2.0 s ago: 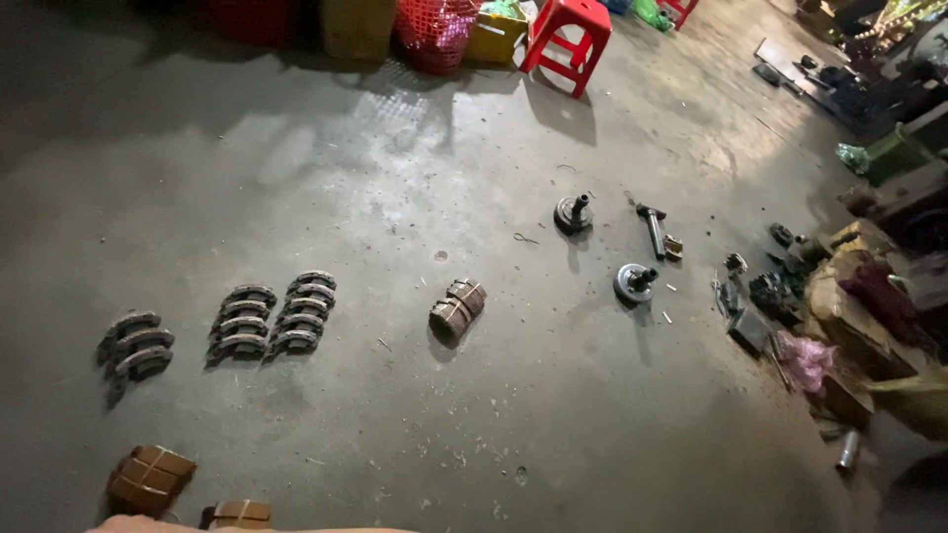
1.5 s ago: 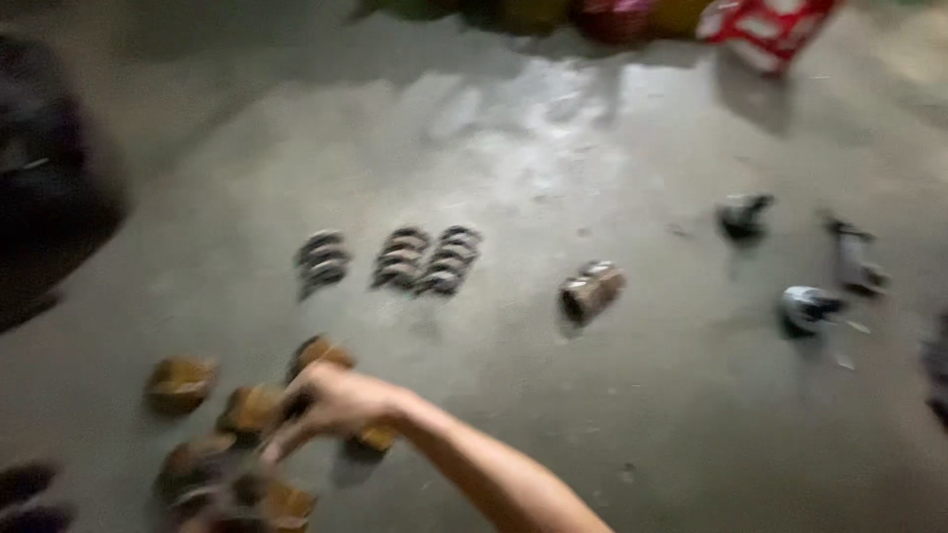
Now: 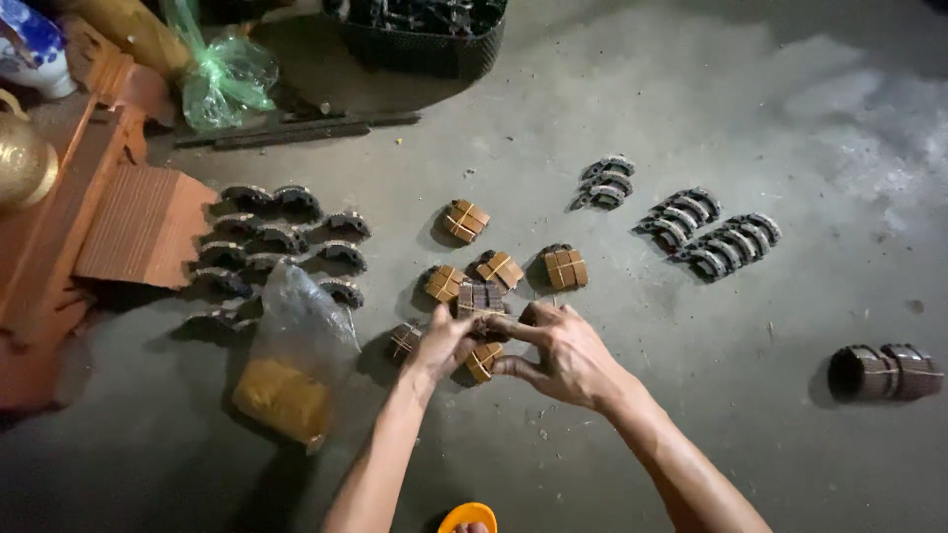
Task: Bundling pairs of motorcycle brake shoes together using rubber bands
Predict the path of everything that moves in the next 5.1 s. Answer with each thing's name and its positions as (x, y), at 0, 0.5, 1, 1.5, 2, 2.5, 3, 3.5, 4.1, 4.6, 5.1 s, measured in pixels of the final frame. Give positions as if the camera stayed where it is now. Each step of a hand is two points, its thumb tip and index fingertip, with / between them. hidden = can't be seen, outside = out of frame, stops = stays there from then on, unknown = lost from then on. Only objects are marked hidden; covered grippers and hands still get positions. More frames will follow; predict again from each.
dark brown brake shoe bundle: (480, 303) (500, 365) (496, 311) (543, 237) (543, 226) stops
set of tan-lined brake shoes: (607, 182) (607, 182) (607, 182) (607, 182) (622, 196) (622, 192) (623, 199) (602, 264) (505, 323) (501, 328) (438, 391)
left hand: (482, 316)/(470, 306) (509, 402)/(504, 367) (513, 294)/(496, 303) (534, 361)/(521, 336) (515, 361)/(509, 345) (520, 347)/(511, 346) (523, 353)/(514, 345) (526, 354)/(507, 330) (483, 292)/(492, 304) (478, 289)/(483, 307) (426, 385)/(430, 383)
right hand: (491, 367)/(493, 326) (520, 341)/(522, 333) (510, 325)/(517, 286) (542, 255)/(563, 225) (633, 203)/(633, 184) (626, 182)/(638, 172) (632, 188)/(636, 181) (579, 268)/(586, 262) (506, 323)/(510, 305) (501, 324)/(510, 308) (432, 368)/(426, 357)

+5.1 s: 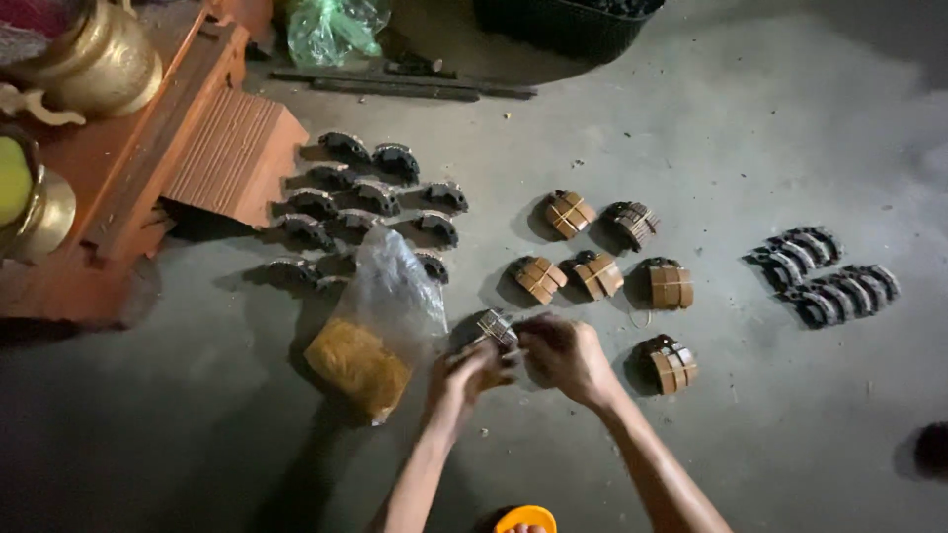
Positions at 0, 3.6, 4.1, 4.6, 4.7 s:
set of tan-lined brake shoes: (486, 360) hidden hidden (454, 361) (460, 356)
right hand: (515, 340)/(509, 328) (629, 308)/(631, 300) (675, 308)/(681, 303) (748, 351)/(747, 357) (748, 345)/(747, 355)

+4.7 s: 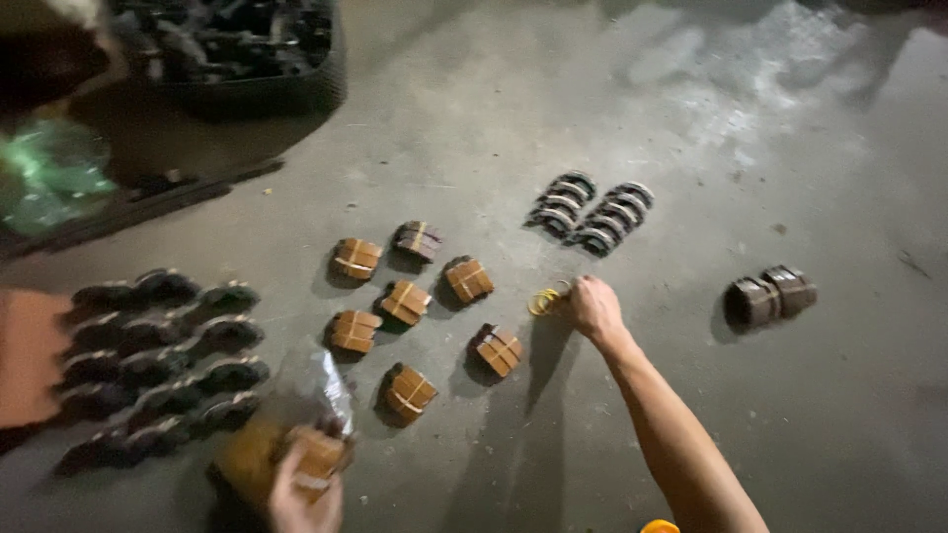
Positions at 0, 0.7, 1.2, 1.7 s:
set of tan-lined brake shoes: (314, 462) (381, 368) (463, 427) (383, 347)
yellow rubber band: (564, 302) (393, 352) (416, 406) (384, 342)
left hand: (299, 458)/(304, 432) (421, 362)/(406, 348) (482, 459)/(473, 432) (378, 331)/(390, 333)
right hand: (575, 290)/(580, 298) (416, 361)/(405, 338) (388, 378)/(391, 362) (401, 354)/(386, 349)

